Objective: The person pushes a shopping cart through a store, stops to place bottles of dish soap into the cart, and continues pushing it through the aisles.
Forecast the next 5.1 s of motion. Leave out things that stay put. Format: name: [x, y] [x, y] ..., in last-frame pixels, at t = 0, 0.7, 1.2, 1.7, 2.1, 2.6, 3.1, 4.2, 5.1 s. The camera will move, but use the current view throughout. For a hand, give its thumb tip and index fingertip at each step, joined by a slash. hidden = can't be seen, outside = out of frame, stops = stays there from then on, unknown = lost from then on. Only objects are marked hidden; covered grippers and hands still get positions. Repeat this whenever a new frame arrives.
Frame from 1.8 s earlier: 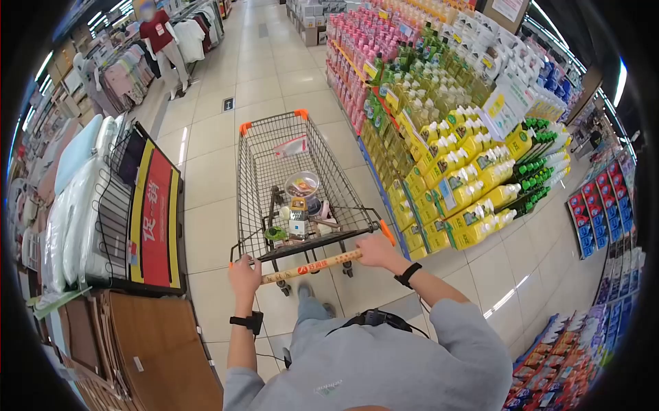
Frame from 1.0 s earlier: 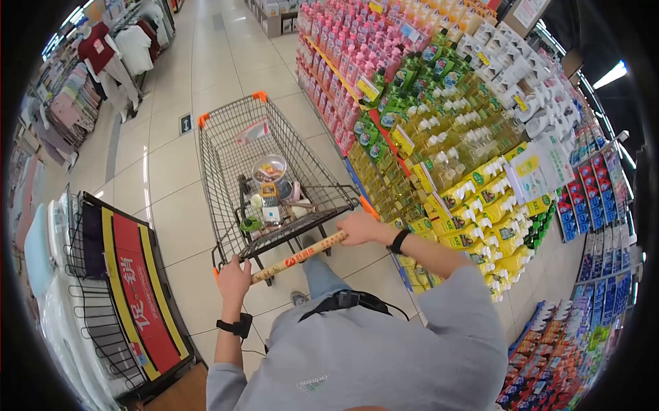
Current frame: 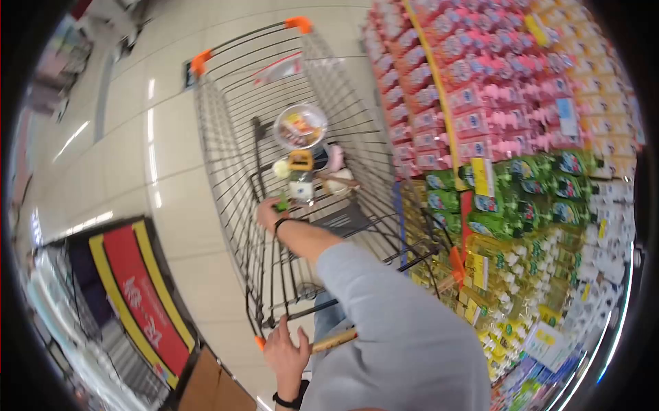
wire shopping cart with orange corners: [307, 175] [324, 180] [313, 178] [366, 130] [361, 98] [364, 90] [363, 92] [354, 96] [361, 90]
green dish soap pump bottle: [281, 203] [306, 192] [522, 197] [552, 204] [531, 197] [524, 196] [532, 200] stops
left hand: [304, 332]/[288, 319] [283, 297]/[270, 287] [264, 259]/[251, 254] [336, 202]/[322, 211] [330, 172]/[318, 184] [337, 154]/[320, 166] [332, 160]/[322, 166] [324, 155]/[319, 155] [336, 158]/[325, 157]
right hand: [282, 212]/[274, 206] [337, 210]/[335, 197] [559, 240]/[570, 223] [571, 223]/[579, 210] [551, 211]/[555, 197] [541, 209]/[547, 197] [554, 211]/[559, 208] [562, 204]/[558, 206] [558, 206]/[558, 207]

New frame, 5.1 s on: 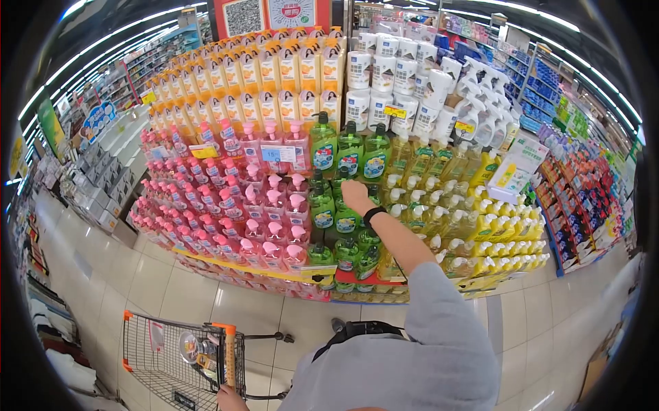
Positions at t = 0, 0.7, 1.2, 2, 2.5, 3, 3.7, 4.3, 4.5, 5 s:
wire shopping cart with orange corners: [185, 362] [187, 363] [188, 366] [214, 392] [225, 396] [199, 317] stops
green dish soap pump bottle: [346, 255] [346, 255] [346, 255] [346, 255] [346, 255] [346, 255] [347, 253] [329, 243] stops
green dish soap pump bottle: [368, 262] [368, 262] [368, 262] [368, 262] [368, 262] [365, 265] [364, 263] [365, 263] [364, 263] [353, 260]
left hand: [225, 387]/[225, 390] [222, 386]/[227, 393] [222, 382]/[228, 392] [246, 399]/[250, 403] [265, 409]/outside [277, 306]/[269, 291] [351, 253]/[354, 238] [334, 244]/[337, 230] [327, 242]/[330, 228] [326, 238]/[327, 226]
right hand: [347, 192]/[348, 191] [344, 190]/[344, 188] [291, 304]/[289, 300] [323, 359]/[316, 359] [381, 265]/[380, 251] [376, 260]/[371, 253] [371, 257]/[369, 254] [371, 260]/[369, 255] [370, 261]/[368, 256] [357, 258]/[356, 252]

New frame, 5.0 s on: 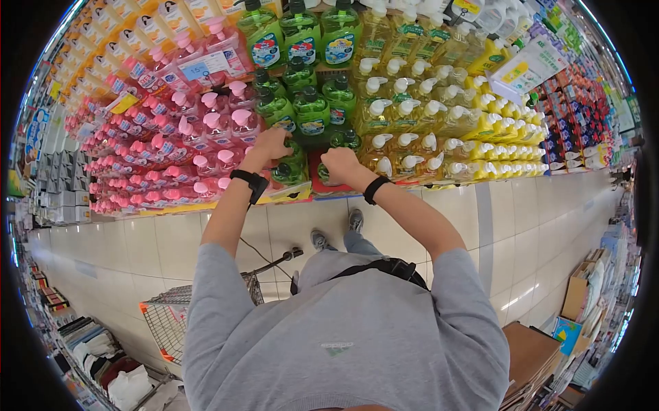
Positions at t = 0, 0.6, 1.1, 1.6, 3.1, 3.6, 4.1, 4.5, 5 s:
green dish soap pump bottle: [345, 141] [342, 148] [341, 147] [318, 148] stops
green dish soap pump bottle: [340, 101] [340, 101] [340, 101] [340, 101] [340, 103] [328, 96] [312, 90] stops
left hand: [290, 155]/[289, 137] [278, 150]/[274, 140] [274, 157]/[272, 148] [268, 159]/[265, 151] [310, 117]/[307, 99] [309, 114]/[307, 94] [311, 112]/[309, 95] stops
right hand: [334, 174]/[331, 167] [340, 150]/[336, 128] [345, 143]/[340, 134] [322, 148]/[318, 139] [341, 94]/[337, 85] [329, 96]/[318, 77] [314, 94]/[301, 77] [311, 91]/[301, 78] [309, 89]/[308, 77]

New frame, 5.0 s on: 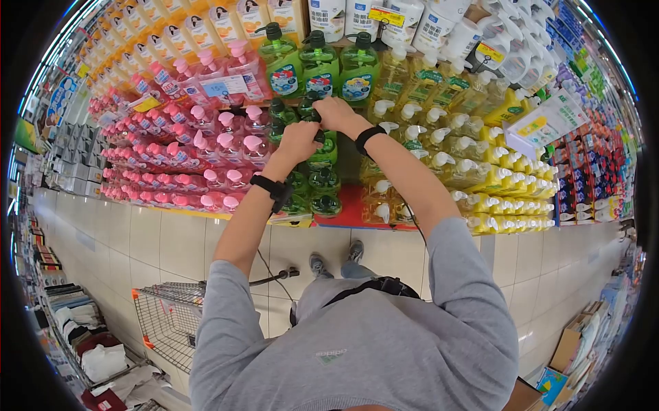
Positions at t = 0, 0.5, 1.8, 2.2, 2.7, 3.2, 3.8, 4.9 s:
wire shopping cart with orange corners: [175, 322] [175, 322] [175, 322] [175, 322] [175, 322] [175, 322] [175, 322] [166, 366]
left hand: [319, 145]/[317, 131] [295, 133]/[296, 117] [214, 272]/[190, 257] [235, 359]/[212, 345] [210, 361]/[208, 355] [226, 349]/[222, 344] [249, 367]/[238, 363] [219, 396]/[225, 402]
right hand: [321, 126]/[321, 113] [338, 133]/[339, 117] [269, 164]/[266, 153] [206, 323]/[196, 320] [225, 351]/[212, 352] [243, 323]/[227, 319] [246, 331]/[235, 324] [203, 337]/[206, 335]

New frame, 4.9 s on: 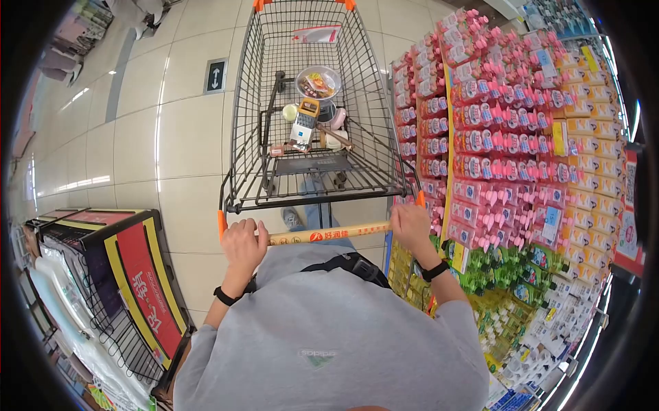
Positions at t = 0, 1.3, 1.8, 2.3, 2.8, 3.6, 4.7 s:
wire shopping cart with orange corners: [312, 123] outside outside outside outside outside outside
left hand: [260, 223]/[253, 236] [262, 0]/[253, 6] outside outside outside outside outside
right hand: [394, 212]/[397, 216] [376, 19]/[381, 28] outside outside outside outside outside

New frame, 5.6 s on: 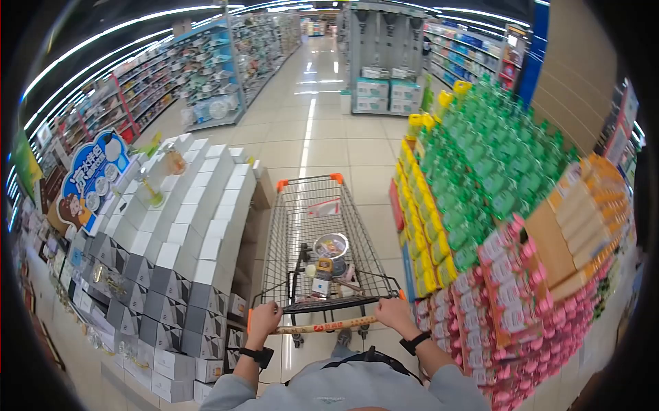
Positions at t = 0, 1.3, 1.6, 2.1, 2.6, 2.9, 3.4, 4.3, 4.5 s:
wire shopping cart with orange corners: [321, 252] [325, 133] [325, 120] [327, 107] [319, 94] [310, 89] [300, 82] [275, 78] [271, 78]
left hand: [280, 308]/[275, 309] [299, 159]/[294, 163] [301, 147]/[296, 150] [302, 128]/[298, 130] [301, 110]/[298, 114] [298, 103]/[296, 106] [292, 93]/[289, 96] [270, 86]/[268, 89] [267, 88]/[264, 90]
right hand: [379, 307]/[383, 308] [360, 157]/[363, 160] [356, 139]/[359, 142] [350, 120]/[352, 122] [343, 105]/[345, 107] [338, 98]/[340, 100] [327, 88]/[328, 90] [297, 79]/[299, 80] [292, 79]/[294, 80]

